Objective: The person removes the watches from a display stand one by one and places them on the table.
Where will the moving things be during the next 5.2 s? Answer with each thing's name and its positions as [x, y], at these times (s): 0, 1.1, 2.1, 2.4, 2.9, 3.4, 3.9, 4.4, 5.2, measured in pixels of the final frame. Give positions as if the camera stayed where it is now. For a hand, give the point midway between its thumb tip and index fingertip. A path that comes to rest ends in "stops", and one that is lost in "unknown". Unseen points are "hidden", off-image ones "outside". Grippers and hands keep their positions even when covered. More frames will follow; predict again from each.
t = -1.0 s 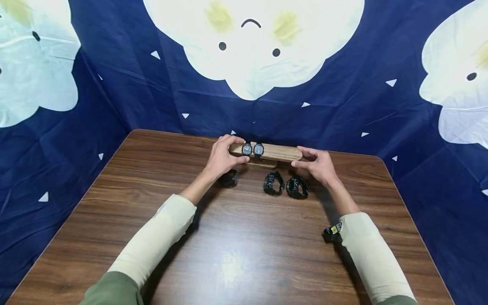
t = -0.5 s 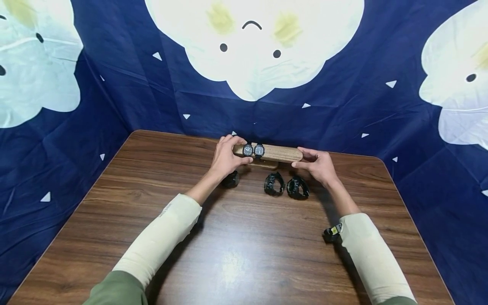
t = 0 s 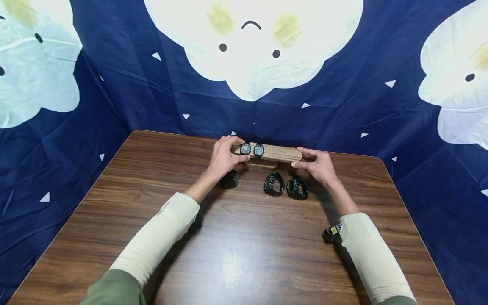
black analog watch with thin strap: [246, 149] [243, 148] [237, 146] [235, 146] [231, 146] [227, 145] [223, 144] [221, 144] [219, 146]
left hand: [240, 150] [237, 150] [232, 148] [230, 148] [226, 147] [221, 146] [218, 145] [215, 144] [214, 146]

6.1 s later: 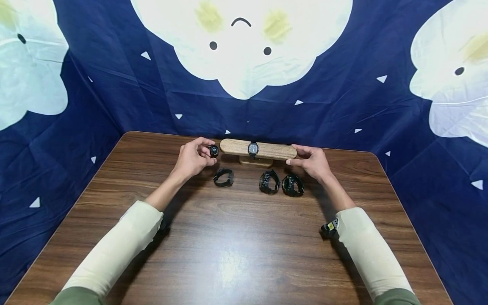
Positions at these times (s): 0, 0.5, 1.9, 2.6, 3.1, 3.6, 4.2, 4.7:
black analog watch with thin strap: [213, 151] [215, 154] [232, 166] [248, 176] [253, 186] [255, 196] [256, 204] [256, 203]
left hand: [207, 153] [210, 157] [229, 168] [245, 179] [251, 191] [252, 200] [254, 209] [255, 207]

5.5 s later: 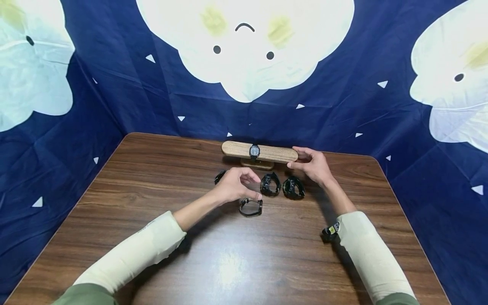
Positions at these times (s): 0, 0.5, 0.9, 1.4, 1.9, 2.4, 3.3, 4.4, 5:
left hand: [254, 190] [249, 171] [246, 159] [244, 153] [247, 154] [248, 153] [250, 152] [248, 150] [246, 150]

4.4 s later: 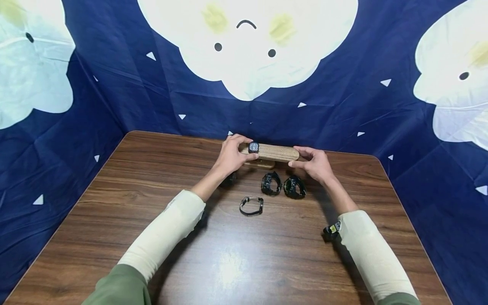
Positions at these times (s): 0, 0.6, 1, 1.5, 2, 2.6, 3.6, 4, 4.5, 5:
black watch with blue-gray dial: [254, 147] [252, 147] [251, 147] [247, 146] [245, 145] [241, 144] [233, 142] [230, 141] [226, 140] [220, 139]
left hand: [249, 149] [247, 148] [246, 148] [243, 147] [240, 147] [237, 145] [228, 143] [225, 142] [220, 141] [214, 140]

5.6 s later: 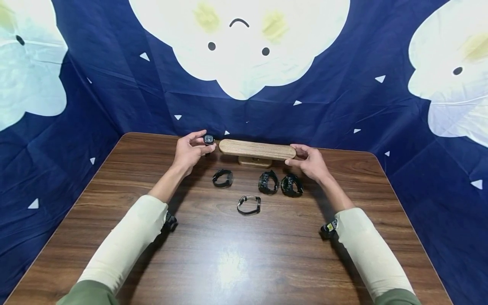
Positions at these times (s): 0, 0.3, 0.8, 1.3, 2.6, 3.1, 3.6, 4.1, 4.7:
black watch with blue-gray dial: [209, 139] [207, 141] [207, 145] [208, 150] [207, 160] [208, 163] [209, 165] [211, 170] [212, 176]
left hand: [203, 139] [202, 141] [202, 145] [203, 151] [203, 163] [203, 165] [204, 168] [206, 173] [207, 179]

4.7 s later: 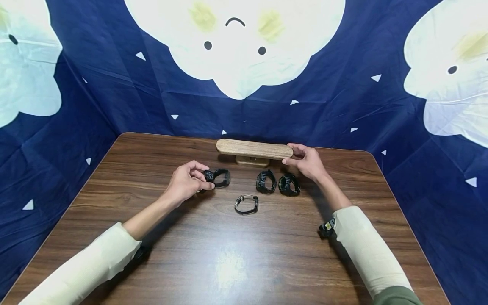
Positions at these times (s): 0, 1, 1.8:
black watch with blue-gray dial: [209, 176] [213, 192] [216, 195]
left hand: [204, 178] [208, 194] [210, 197]

